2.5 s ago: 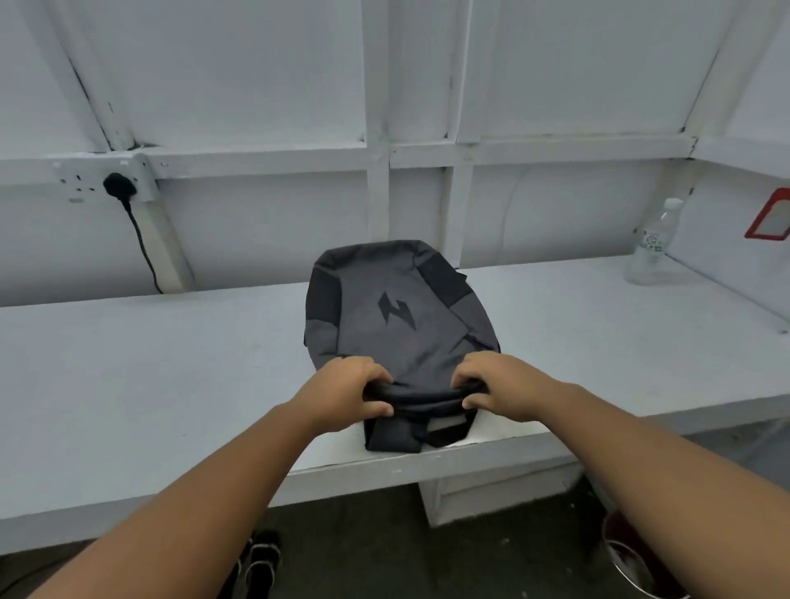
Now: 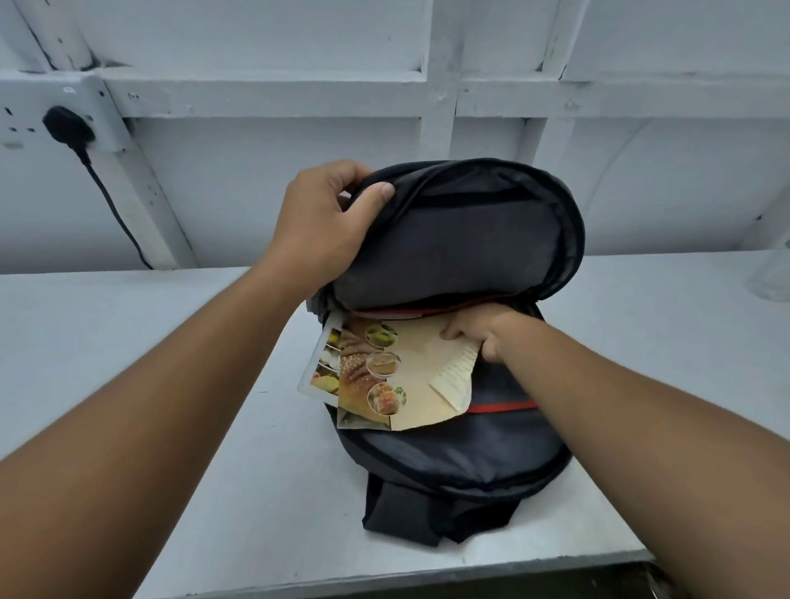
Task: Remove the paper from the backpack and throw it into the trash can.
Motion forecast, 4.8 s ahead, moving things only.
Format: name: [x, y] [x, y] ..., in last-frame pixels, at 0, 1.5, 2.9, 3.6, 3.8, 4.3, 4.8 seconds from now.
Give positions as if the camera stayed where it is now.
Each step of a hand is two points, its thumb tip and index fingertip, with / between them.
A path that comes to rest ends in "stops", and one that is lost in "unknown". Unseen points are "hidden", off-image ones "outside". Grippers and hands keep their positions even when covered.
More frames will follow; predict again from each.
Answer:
dark gray backpack: [447, 352] [364, 294] [364, 294] [364, 294] [364, 294] hidden hidden
stack of papers with bread pictures: [401, 371] outside outside outside outside outside [776, 583]
left hand: [387, 180]/[391, 190] outside [490, 579]/outside outside outside outside [719, 528]/[723, 535]
right hand: [441, 333]/[442, 331] outside outside outside outside outside outside

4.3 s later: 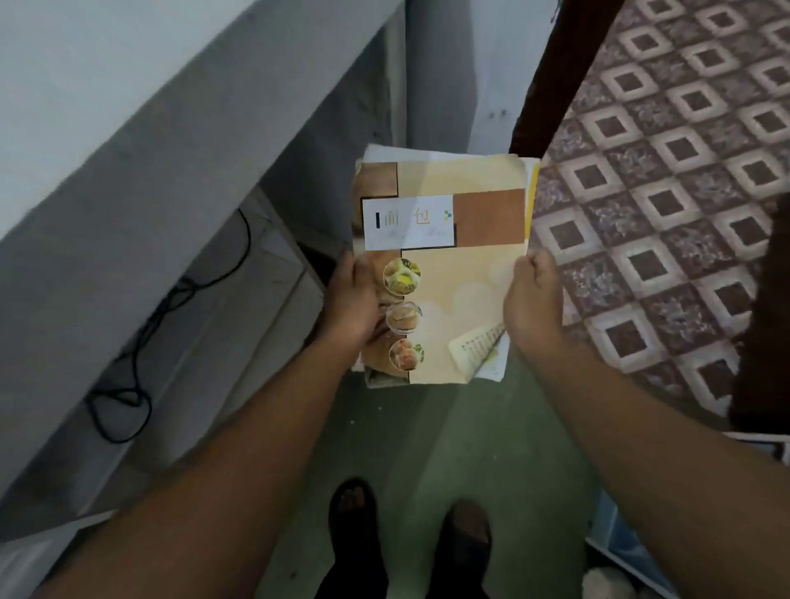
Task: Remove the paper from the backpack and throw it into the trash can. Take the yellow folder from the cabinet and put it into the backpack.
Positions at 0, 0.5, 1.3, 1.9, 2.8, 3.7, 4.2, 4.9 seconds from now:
stack of papers with bread pictures: [441, 269] [402, 265] [405, 291] [403, 293] [411, 297] [411, 297] [411, 297] hidden
left hand: [359, 253]/[373, 255] [351, 259]/[360, 262] [369, 288]/[366, 291] [374, 298]/[363, 280] [397, 259]/[400, 253] outside unknown
right hand: [524, 262]/[511, 273] [457, 275]/[446, 277] [443, 298]/[445, 308] [441, 299]/[440, 295] [435, 265]/[437, 247] outside unknown

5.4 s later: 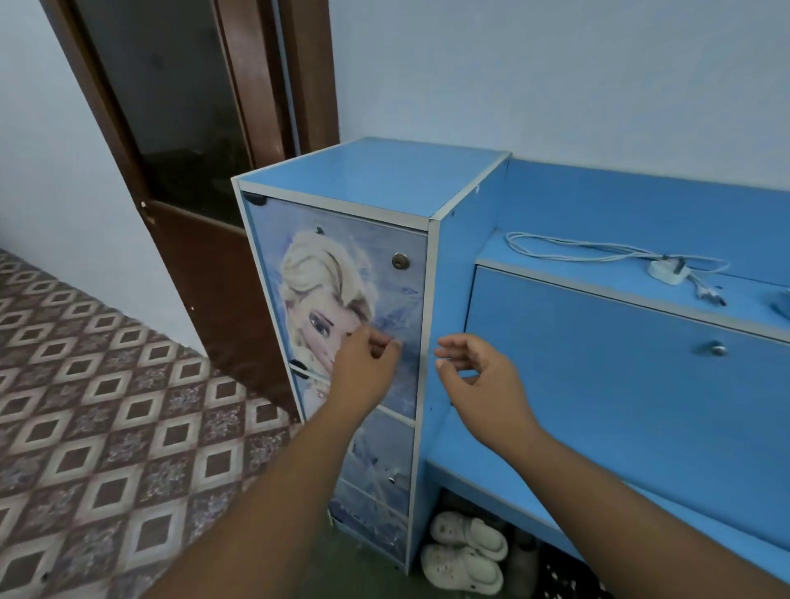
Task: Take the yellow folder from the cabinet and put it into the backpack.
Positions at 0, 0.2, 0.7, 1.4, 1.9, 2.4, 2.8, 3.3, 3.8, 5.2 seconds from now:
cabinet door with Elsa picture: [336, 296] [340, 298] [305, 322] [273, 329] [255, 337] [243, 337] [283, 337] [337, 307] [413, 323] hidden
yellow plastic folder: hidden hidden [380, 300] [388, 296] [385, 299] [359, 347] [493, 477] [656, 469] [711, 478] outside
left hand: [395, 339]/[390, 348] [393, 345]/[385, 351] [312, 393]/[302, 405] [265, 406]/[243, 421] [247, 413]/[249, 413] [229, 406]/[234, 413] [278, 395]/[267, 411] [394, 335]/[391, 352] [628, 454]/[611, 431] outside
right hand: [441, 360]/[439, 345] [436, 358]/[434, 348] [389, 351]/[388, 343] [378, 313]/[396, 323] [400, 321]/[402, 324] [414, 354]/[413, 369] [536, 390]/[527, 407] [661, 371]/[661, 387] [734, 351]/[721, 361] outside

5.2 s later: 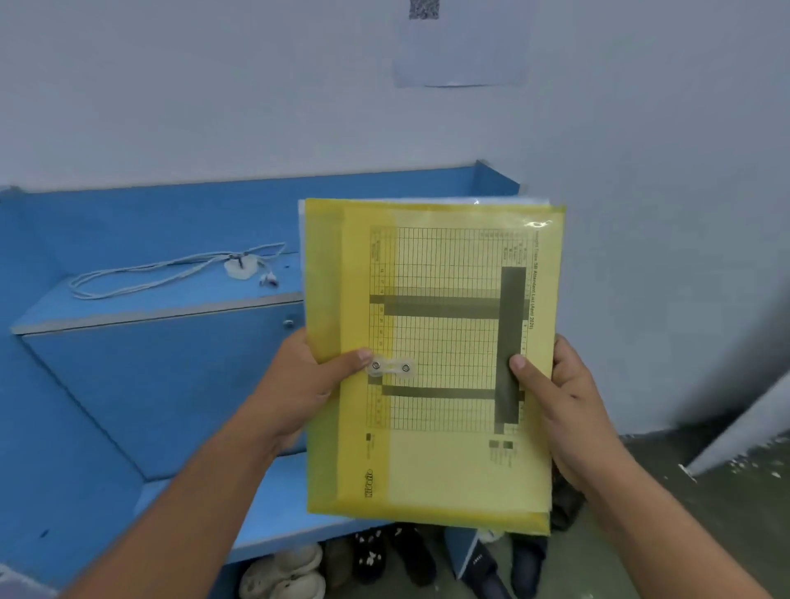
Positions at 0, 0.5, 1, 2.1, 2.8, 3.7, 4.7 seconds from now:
yellow plastic folder: [430, 364] [696, 407] hidden hidden hidden hidden hidden
left hand: [366, 353]/[362, 332] [621, 360]/[625, 341] unknown
right hand: [518, 356]/[511, 335] outside unknown

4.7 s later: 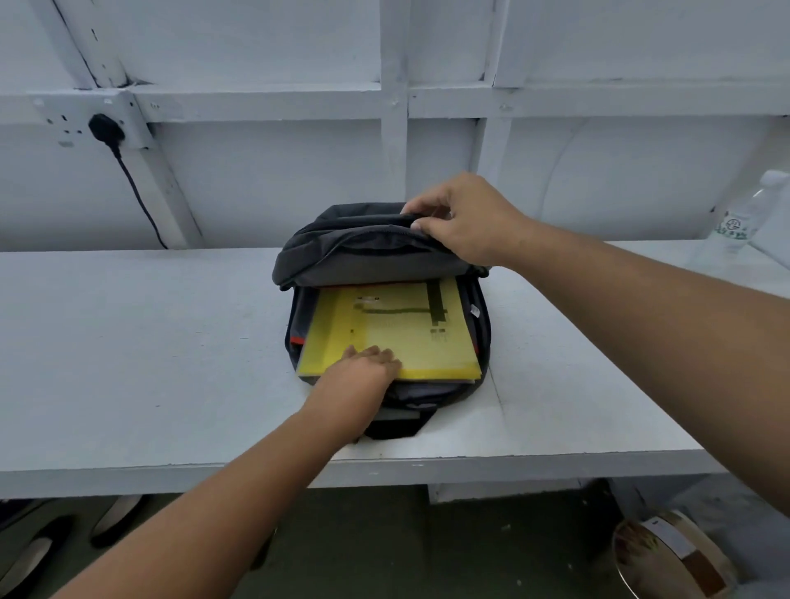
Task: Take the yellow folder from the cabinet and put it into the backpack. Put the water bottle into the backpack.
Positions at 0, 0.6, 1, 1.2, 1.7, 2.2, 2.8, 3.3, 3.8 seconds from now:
dark gray backpack: [385, 290] [388, 297] [383, 304] [388, 312] stops
yellow plastic folder: [389, 327] [421, 312] hidden hidden hidden hidden hidden hidden hidden
left hand: [359, 381]/[396, 355] [405, 304]/[409, 304] [385, 384]/[379, 353] [384, 393]/[379, 359] [364, 208]/[351, 162] [439, 240]/[436, 215] [654, 210]/[637, 195] outside [746, 233]/[738, 222]
right hand: [415, 223]/[400, 215] [416, 238]/[402, 233] [421, 396]/[404, 374] [415, 408]/[401, 381] [376, 214]/[390, 192] [453, 224]/[466, 209] [669, 210]/[663, 200] outside outside

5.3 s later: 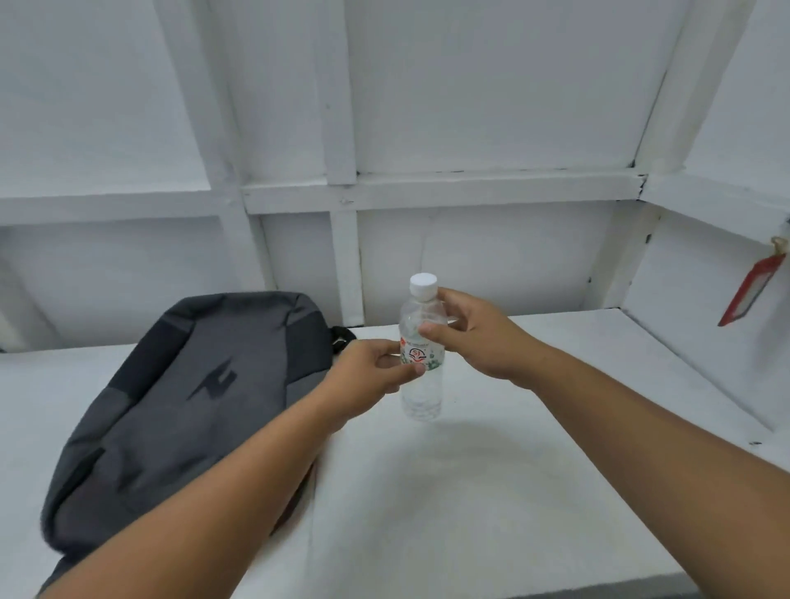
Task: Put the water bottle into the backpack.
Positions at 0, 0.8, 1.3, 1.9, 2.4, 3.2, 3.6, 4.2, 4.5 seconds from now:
clear water bottle with white cap: [422, 350] [119, 517] [106, 527] [164, 502] [246, 450] [244, 416] [258, 402] [206, 405] hidden
left hand: [424, 364]/[423, 352] [155, 524]/[160, 465] [131, 536]/[140, 478] [198, 528]/[200, 452] [266, 425]/[285, 393] [275, 453]/[289, 415] [279, 416]/[276, 390] [240, 431]/[245, 434] [6, 371]/[30, 369]
right hand: [422, 326]/[411, 300] [109, 478]/[112, 406] [242, 536]/[214, 503] [199, 345]/[195, 340] [188, 350]/[184, 350] [180, 364]/[170, 366] [187, 359]/[180, 368] [194, 365]/[184, 370] [201, 391]/[190, 388]

